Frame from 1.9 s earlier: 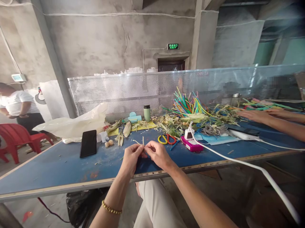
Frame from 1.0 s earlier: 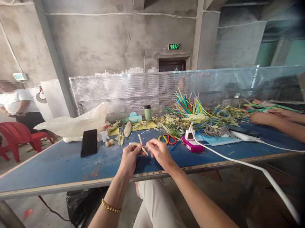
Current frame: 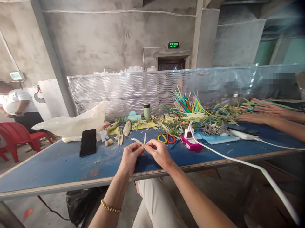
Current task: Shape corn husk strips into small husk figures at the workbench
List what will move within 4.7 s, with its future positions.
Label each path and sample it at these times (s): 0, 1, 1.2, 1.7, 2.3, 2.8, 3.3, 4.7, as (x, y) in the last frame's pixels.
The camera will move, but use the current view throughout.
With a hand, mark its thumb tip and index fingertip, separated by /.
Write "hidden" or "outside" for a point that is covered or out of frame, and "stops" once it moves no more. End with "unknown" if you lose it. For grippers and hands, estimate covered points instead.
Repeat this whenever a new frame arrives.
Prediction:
left hand: (147, 146)/(146, 149) (150, 149)/(149, 151) (148, 146)/(147, 149) (148, 147)/(147, 151) (148, 145)/(147, 149) (150, 149)/(148, 153) (143, 143)/(144, 146) (140, 140)/(141, 142)
right hand: (145, 146)/(146, 149) (145, 143)/(149, 146) (145, 143)/(149, 146) (145, 143)/(148, 146) (145, 143)/(148, 146) (146, 144)/(149, 148) (149, 136)/(148, 145) (150, 141)/(152, 147)

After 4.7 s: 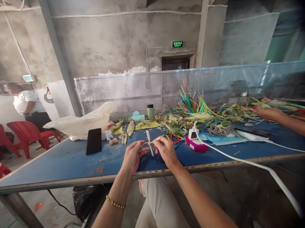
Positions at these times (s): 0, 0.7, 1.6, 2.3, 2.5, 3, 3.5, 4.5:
left hand: (144, 140)/(145, 142) (147, 144)/(145, 145) (148, 143)/(151, 146) (149, 144)/(150, 147) (150, 144)/(150, 149) (150, 145)/(150, 149) (154, 149)/(154, 149) (153, 143)/(153, 148)
right hand: (154, 141)/(155, 146) (155, 142)/(156, 147) (152, 144)/(151, 150) (151, 143)/(152, 150) (150, 144)/(152, 151) (150, 145)/(153, 152) (151, 143)/(154, 149) (150, 138)/(154, 145)

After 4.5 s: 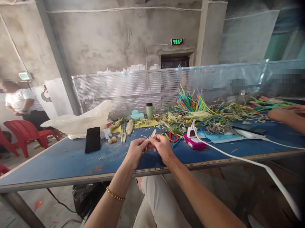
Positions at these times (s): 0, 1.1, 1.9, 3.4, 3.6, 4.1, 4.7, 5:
pale corn husk strips: (150, 139) (147, 118) (148, 124) stops
left hand: (152, 141)/(151, 147) (149, 120)/(146, 121) (147, 124)/(146, 127) (148, 127)/(149, 128) (149, 128)/(150, 127) (148, 126)/(149, 128) (148, 124)/(148, 126) (148, 125)/(148, 125)
right hand: (148, 136)/(152, 143) (143, 118)/(147, 119) (146, 122)/(148, 124) (146, 123)/(147, 125) (146, 122)/(149, 127) (147, 121)/(148, 125) (146, 122)/(147, 124) (149, 122)/(150, 125)

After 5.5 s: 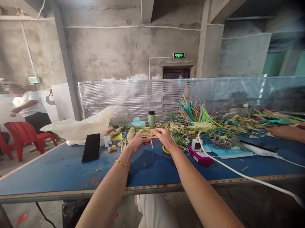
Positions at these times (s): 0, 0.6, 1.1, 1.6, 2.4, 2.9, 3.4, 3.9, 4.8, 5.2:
pale corn husk strips: (152, 137) (150, 138) (148, 135) (152, 137) (151, 140) (149, 136) (148, 134) (148, 133) stops
left hand: (153, 138)/(152, 140) (153, 138)/(151, 141) (150, 134)/(148, 134) (152, 134)/(154, 139) (153, 138)/(151, 140) (151, 137)/(148, 136) (148, 135)/(146, 134) (150, 132)/(148, 133) (151, 132)/(152, 135) (150, 133)/(150, 131)
right hand: (152, 131)/(152, 133) (152, 132)/(153, 134) (152, 132)/(153, 134) (154, 132)/(155, 133) (151, 133)/(150, 133) (147, 135)/(146, 136) (148, 134)/(147, 136) (149, 132)/(148, 135) (149, 133)/(151, 131) (150, 133)/(153, 131)

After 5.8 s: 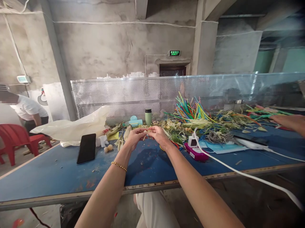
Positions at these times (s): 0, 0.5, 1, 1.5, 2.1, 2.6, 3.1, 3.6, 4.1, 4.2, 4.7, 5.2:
right hand: (146, 133)/(148, 130) (146, 134)/(149, 131) (149, 134)/(149, 131) (145, 134)/(141, 133) (143, 134)/(144, 136) (147, 133)/(147, 134) (147, 134)/(147, 136) (145, 132)/(148, 137) (144, 131)/(147, 135) stops

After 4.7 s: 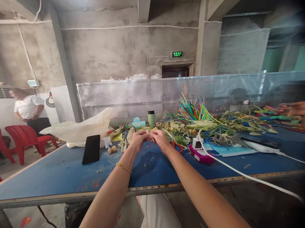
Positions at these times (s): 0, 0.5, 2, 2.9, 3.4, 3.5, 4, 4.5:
pale corn husk strips: (149, 132) (148, 133) (149, 134) (150, 135) (150, 136) (149, 136) (144, 137) hidden
left hand: (152, 134)/(150, 133) (152, 134)/(150, 134) (151, 136)/(150, 135) (155, 136)/(151, 139) (154, 136)/(150, 138) (153, 136)/(149, 138) (146, 134)/(143, 136) (147, 132)/(147, 133)
right hand: (148, 132)/(151, 136) (148, 133)/(150, 136) (150, 133)/(150, 135) (151, 134)/(150, 136) (150, 135)/(149, 137) (151, 134)/(150, 135) (160, 119)/(162, 114) (134, 120)/(131, 121)

